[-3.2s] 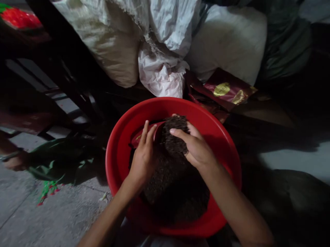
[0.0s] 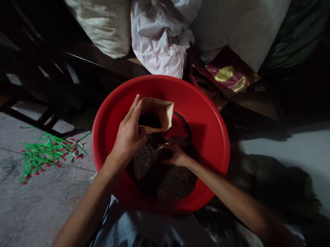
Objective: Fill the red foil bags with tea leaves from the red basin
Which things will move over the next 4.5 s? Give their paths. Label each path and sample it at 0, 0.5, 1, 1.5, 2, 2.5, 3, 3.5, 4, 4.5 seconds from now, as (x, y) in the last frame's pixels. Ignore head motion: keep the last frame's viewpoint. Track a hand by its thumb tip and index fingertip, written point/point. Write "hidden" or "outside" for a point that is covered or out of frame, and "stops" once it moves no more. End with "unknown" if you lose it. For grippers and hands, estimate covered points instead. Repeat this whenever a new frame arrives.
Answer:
red foil tea bag: (155, 116) (143, 118) (158, 117) (165, 119) (158, 117) (159, 118) (156, 125) (148, 111) (142, 106) (155, 117)
left hand: (137, 129)/(147, 98) (148, 131)/(155, 102) (144, 126)/(154, 99) (151, 128)/(165, 106) (154, 128)/(156, 102) (151, 126)/(153, 99) (148, 130)/(154, 104) (133, 122)/(137, 91) (130, 113)/(132, 84) (141, 126)/(148, 95)
right hand: (160, 163)/(157, 150) (161, 108)/(162, 98) (162, 131)/(159, 129) (165, 165)/(160, 151) (158, 121)/(157, 104) unknown

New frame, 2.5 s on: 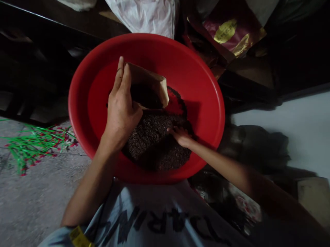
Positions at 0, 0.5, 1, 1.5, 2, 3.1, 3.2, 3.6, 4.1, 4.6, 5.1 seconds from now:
red foil tea bag: (146, 89) (144, 98) (132, 81) (123, 75) (142, 88) (158, 80) (159, 80) (158, 76) (156, 75) (149, 80) (158, 91)
left hand: (138, 100)/(134, 60) (135, 105)/(137, 69) (115, 97)/(112, 51) (109, 86)/(101, 39) (127, 102)/(128, 55) unknown

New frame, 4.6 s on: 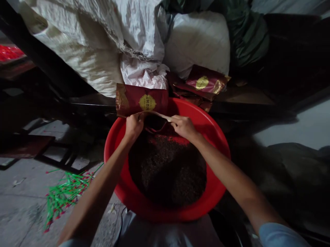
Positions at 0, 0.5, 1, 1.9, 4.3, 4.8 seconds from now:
red foil tea bag: (155, 123) (161, 128) (161, 135) (160, 135) hidden hidden
red foil tea bag: (142, 100) (142, 100) (142, 100) (142, 100) hidden (168, 127)
left hand: (143, 115)/(145, 118) (154, 133)/(150, 123) (152, 130)/(151, 132) (150, 132)/(150, 132) unknown
right hand: (173, 124)/(170, 124) (178, 121)/(175, 120) (170, 129)/(168, 123) (157, 130)/(155, 130) unknown

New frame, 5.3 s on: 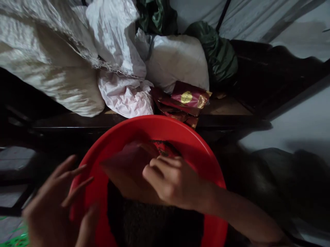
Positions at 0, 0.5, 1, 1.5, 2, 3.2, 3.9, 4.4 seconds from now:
red foil tea bag: (135, 172) (142, 179) (134, 166) (152, 160) hidden (147, 151) (150, 152) (148, 148)
right hand: (149, 172)/(146, 178) (146, 158)/(146, 158) (157, 188)/(154, 174) (165, 190)/(163, 177) (171, 169)/(171, 160) (165, 166)/(164, 159) (150, 196)/(146, 186) (160, 161)/(158, 154)

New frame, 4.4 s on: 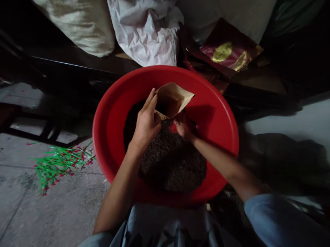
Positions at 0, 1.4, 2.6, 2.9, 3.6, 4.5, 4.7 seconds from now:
red foil tea bag: (172, 102) (169, 105) (165, 105) (166, 111) (163, 136) (173, 102) (175, 100)
left hand: (153, 115)/(161, 93) (151, 116)/(159, 95) (153, 108)/(158, 91) (162, 118)/(157, 100) (150, 147)/(156, 131) unknown

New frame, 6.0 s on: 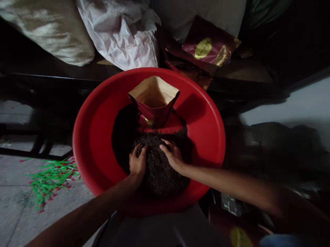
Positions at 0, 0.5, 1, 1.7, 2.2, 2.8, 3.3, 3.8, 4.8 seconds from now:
left hand: (144, 146)/(140, 144) (137, 140)/(133, 134) (133, 55)/(129, 50) (128, 54)/(147, 59) (128, 79)/(132, 66) (129, 131)/(121, 129) (142, 131)/(137, 128) (127, 133)/(128, 130) (145, 53)/(152, 49)
right hand: (161, 145)/(160, 140) (149, 141)/(148, 134) unknown

